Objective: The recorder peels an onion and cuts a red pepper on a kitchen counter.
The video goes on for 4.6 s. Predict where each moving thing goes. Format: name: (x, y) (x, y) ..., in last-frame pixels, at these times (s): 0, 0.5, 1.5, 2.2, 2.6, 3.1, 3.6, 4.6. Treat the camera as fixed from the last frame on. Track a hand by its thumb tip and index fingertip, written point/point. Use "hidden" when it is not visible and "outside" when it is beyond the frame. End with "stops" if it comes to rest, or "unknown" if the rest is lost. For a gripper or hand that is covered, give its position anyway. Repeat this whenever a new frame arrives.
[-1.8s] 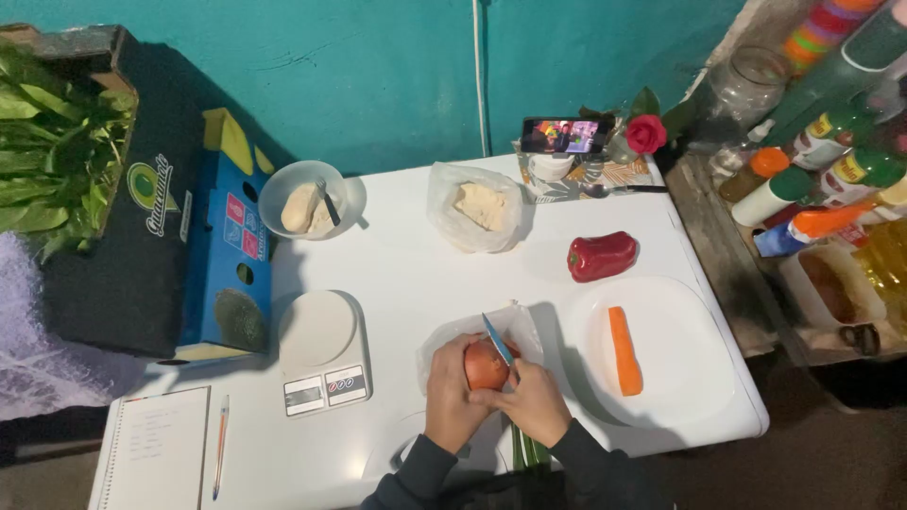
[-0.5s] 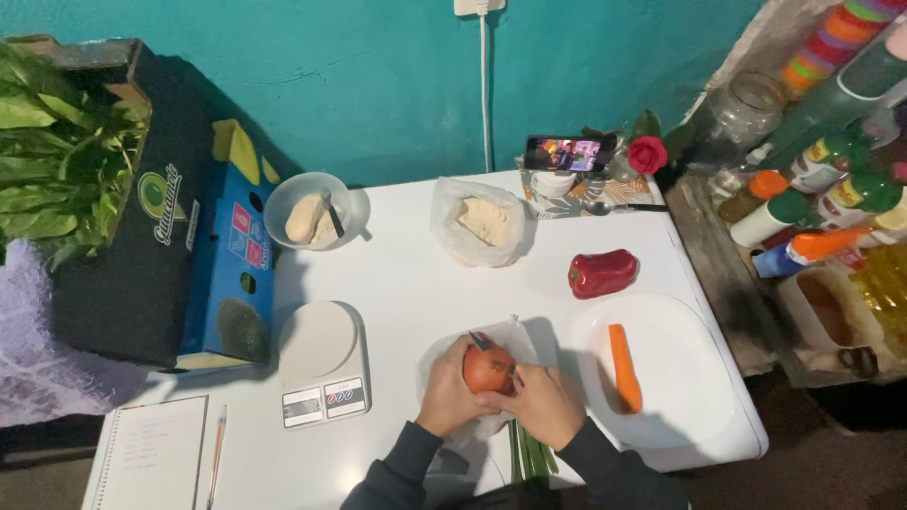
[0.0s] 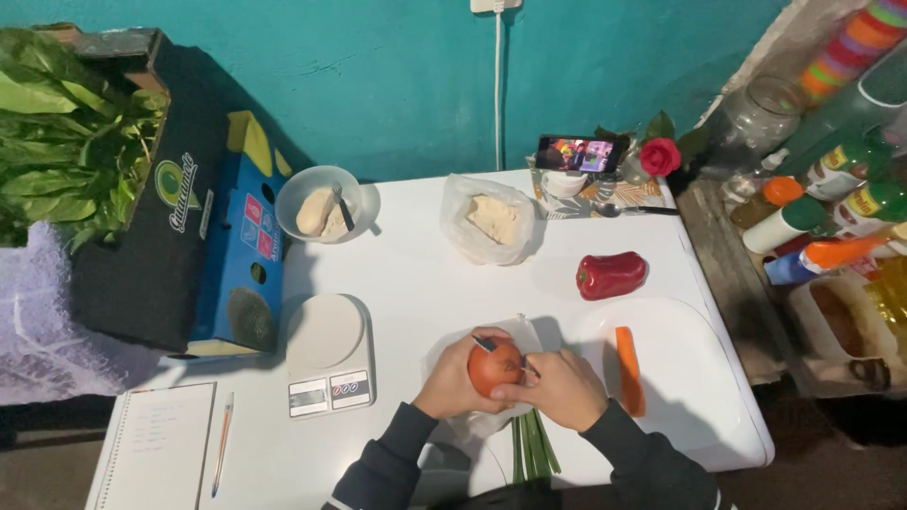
onion: (495, 367) (483, 357) (475, 372) (471, 365) (465, 360) (431, 366) (400, 369) (467, 383)
blue-handled knife: (520, 363) (509, 368) (495, 385) (507, 405) (506, 415) (520, 415) (515, 396) (518, 372)
left hand: (512, 403)/(506, 340) (507, 370)/(467, 329) (497, 385)/(457, 345) (469, 372)/(451, 334) (483, 367)/(443, 329) (460, 387)/(412, 333) (432, 386)/(392, 345) (497, 415)/(466, 353)
right hand: (493, 396)/(545, 389) (481, 374)/(511, 392) (484, 380)/(508, 415) (505, 361)/(520, 410) (501, 370)/(512, 420) (508, 361)/(521, 408) (519, 350)/(518, 399) (489, 385)/(491, 358)

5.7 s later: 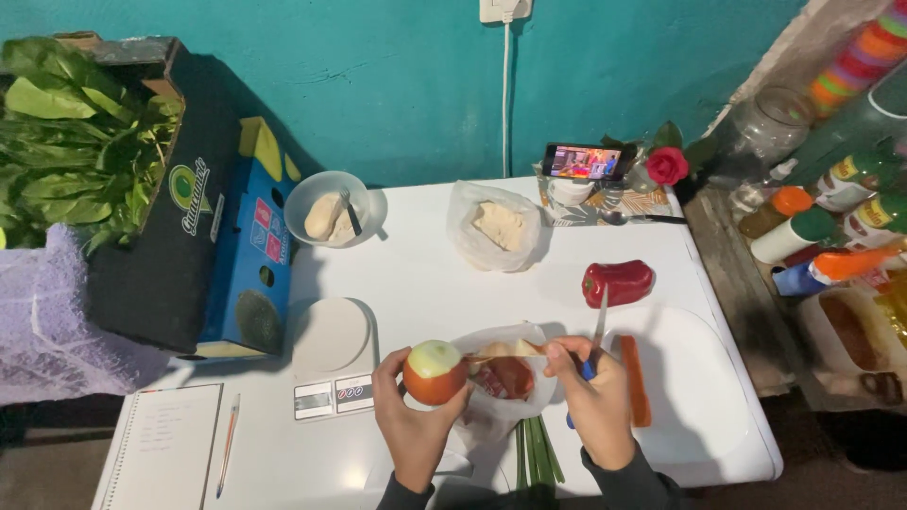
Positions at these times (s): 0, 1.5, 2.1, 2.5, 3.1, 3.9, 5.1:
onion: (435, 373) (466, 403) (430, 370) (415, 371) (405, 375) (459, 370) (454, 383)
blue-handled knife: (592, 354) (637, 275) (758, 288) (860, 318) (679, 338) (504, 358) (605, 334)
long strip of onion peel: (507, 348) (556, 311) (602, 334) (652, 348) (721, 311) (508, 432) (550, 360)
left hand: (465, 386)/(408, 352) (443, 424)/(463, 367) (420, 376)/(418, 360) (414, 367)/(401, 352) (371, 369)/(414, 354) (446, 362)/(452, 363) (424, 384)/(454, 364)
right hand: (554, 349)/(548, 349) (635, 240)/(630, 241) (742, 252)/(728, 259) (856, 274)/(827, 277) outside (470, 396)/(478, 341) (565, 328)/(568, 318)

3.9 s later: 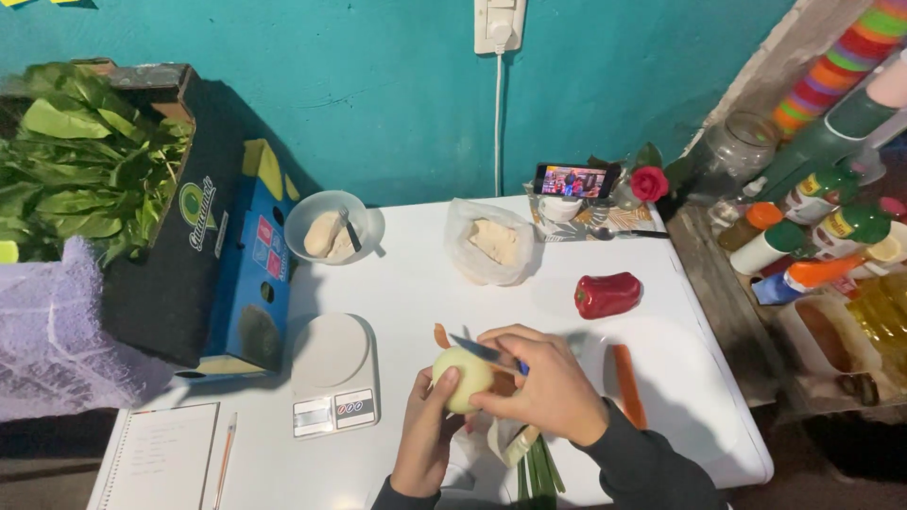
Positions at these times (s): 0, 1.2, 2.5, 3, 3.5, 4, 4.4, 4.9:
onion: (462, 378) (457, 391) (424, 402) (425, 404) (437, 406) (431, 397) (439, 402) (393, 414)
blue-handled knife: (507, 361) (601, 337) (521, 349) (571, 334) (537, 379) (566, 352) (548, 369) (523, 374)
plastic bag of vegetable scraps: (495, 395) (495, 395) (495, 395) (495, 395) (495, 395) (495, 395) (491, 393) (468, 397)
long strip of onion peel: (513, 432) (550, 363) (492, 378) (503, 374) (498, 372) (484, 347) stops
left hand: (449, 370)/(455, 372) (428, 392)/(456, 374) (403, 400)/(422, 383) (405, 401)/(424, 384) (416, 402)/(436, 385) (411, 393)/(431, 379) (418, 396)/(436, 381) (368, 410)/(391, 398)
right hand: (477, 398)/(482, 346) (564, 333)/(566, 323) (507, 356)/(501, 350) (547, 347)/(553, 329) (509, 391)/(510, 381) (547, 346)/(557, 353) (528, 376)/(533, 366) (511, 388)/(519, 382)

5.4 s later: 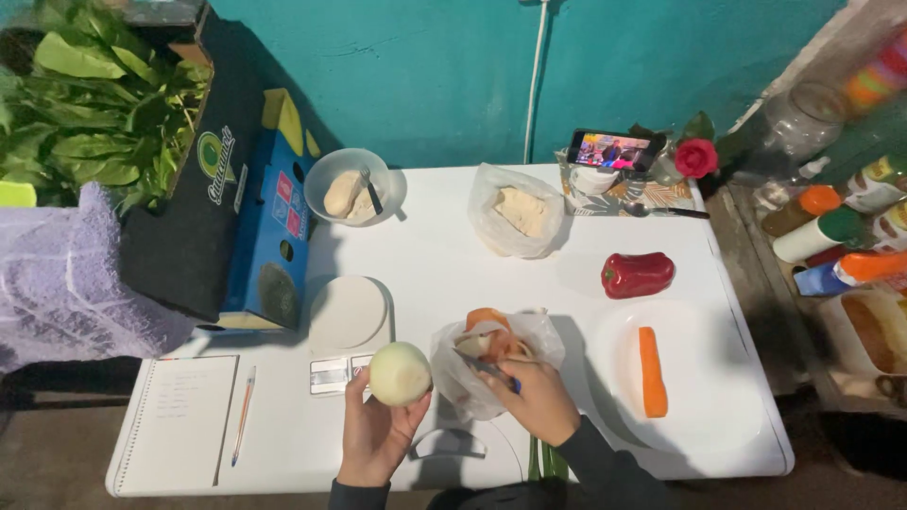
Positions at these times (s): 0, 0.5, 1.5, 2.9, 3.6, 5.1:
onion: (400, 374) (405, 374) (413, 377) (508, 374) (503, 366) (494, 377)
blue-handled knife: (507, 380) (517, 381) (533, 361) (617, 385) (576, 422) (600, 369)
plastic bag of vegetable scraps: (492, 363) (495, 362) (491, 365) (527, 353) stops
long strip of onion peel: (489, 337) (493, 337) (505, 353) stops
left hand: (367, 367)/(403, 358) (369, 366)/(409, 359) (377, 381)/(412, 359) (522, 395)/(506, 345) (495, 378)/(494, 336) (512, 393)/(485, 344)
right hand: (490, 380)/(506, 381) (515, 379)/(506, 356) (522, 362)/(513, 339) (574, 379)/(595, 388) (551, 386)/(572, 413) (553, 370)/(559, 367)

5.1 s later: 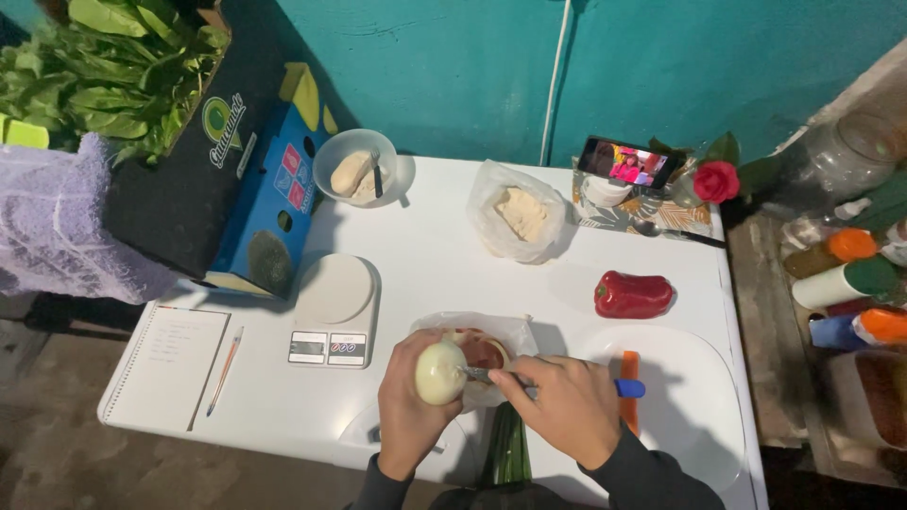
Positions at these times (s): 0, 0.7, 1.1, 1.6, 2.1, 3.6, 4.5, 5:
blue-handled knife: (546, 381) (535, 381) (519, 389) (547, 382) (526, 385) (507, 390) (546, 372) (533, 375)
left hand: (457, 392)/(434, 337) (469, 395)/(446, 341) (461, 394)/(439, 336) (458, 394)/(444, 341) (464, 397)/(452, 341) (456, 381)/(438, 330) (448, 394)/(422, 337) (408, 375)/(430, 351)
right hand: (495, 374)/(507, 373) (498, 375)/(521, 398) (503, 371)/(511, 411) (497, 371)/(518, 386) (499, 371)/(513, 405) (500, 389)/(504, 394) (504, 355)/(529, 380) (507, 373)/(513, 339)

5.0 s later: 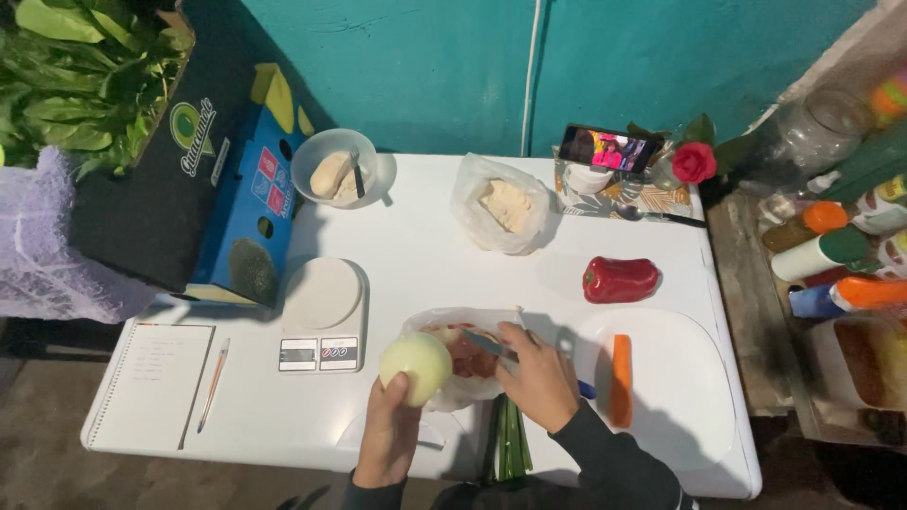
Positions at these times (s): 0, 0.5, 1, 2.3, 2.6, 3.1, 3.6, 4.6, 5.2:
onion: (415, 367) (410, 360) (437, 373) (434, 371) (433, 373) (477, 385) (560, 387) (659, 349) (659, 349)
blue-handled knife: (524, 361) (515, 363) (514, 379) (507, 375) (518, 371) (533, 388) (590, 383) (548, 430) (532, 439)
left hand: (400, 371)/(421, 346) (363, 354)/(429, 340) (472, 399)/(419, 339) (461, 395)/(420, 339) (461, 398)/(421, 343) (501, 417)/(459, 337) (544, 444)/(518, 352) (417, 396)/(397, 372) (406, 406)/(387, 385)
right hand: (498, 361)/(502, 328) (504, 354)/(508, 359) (499, 375)/(503, 373) (495, 378)/(500, 361) (498, 367)/(502, 354) (488, 426)/(499, 361) (543, 414)/(565, 361) (527, 434)/(534, 426) (512, 441)/(512, 430)

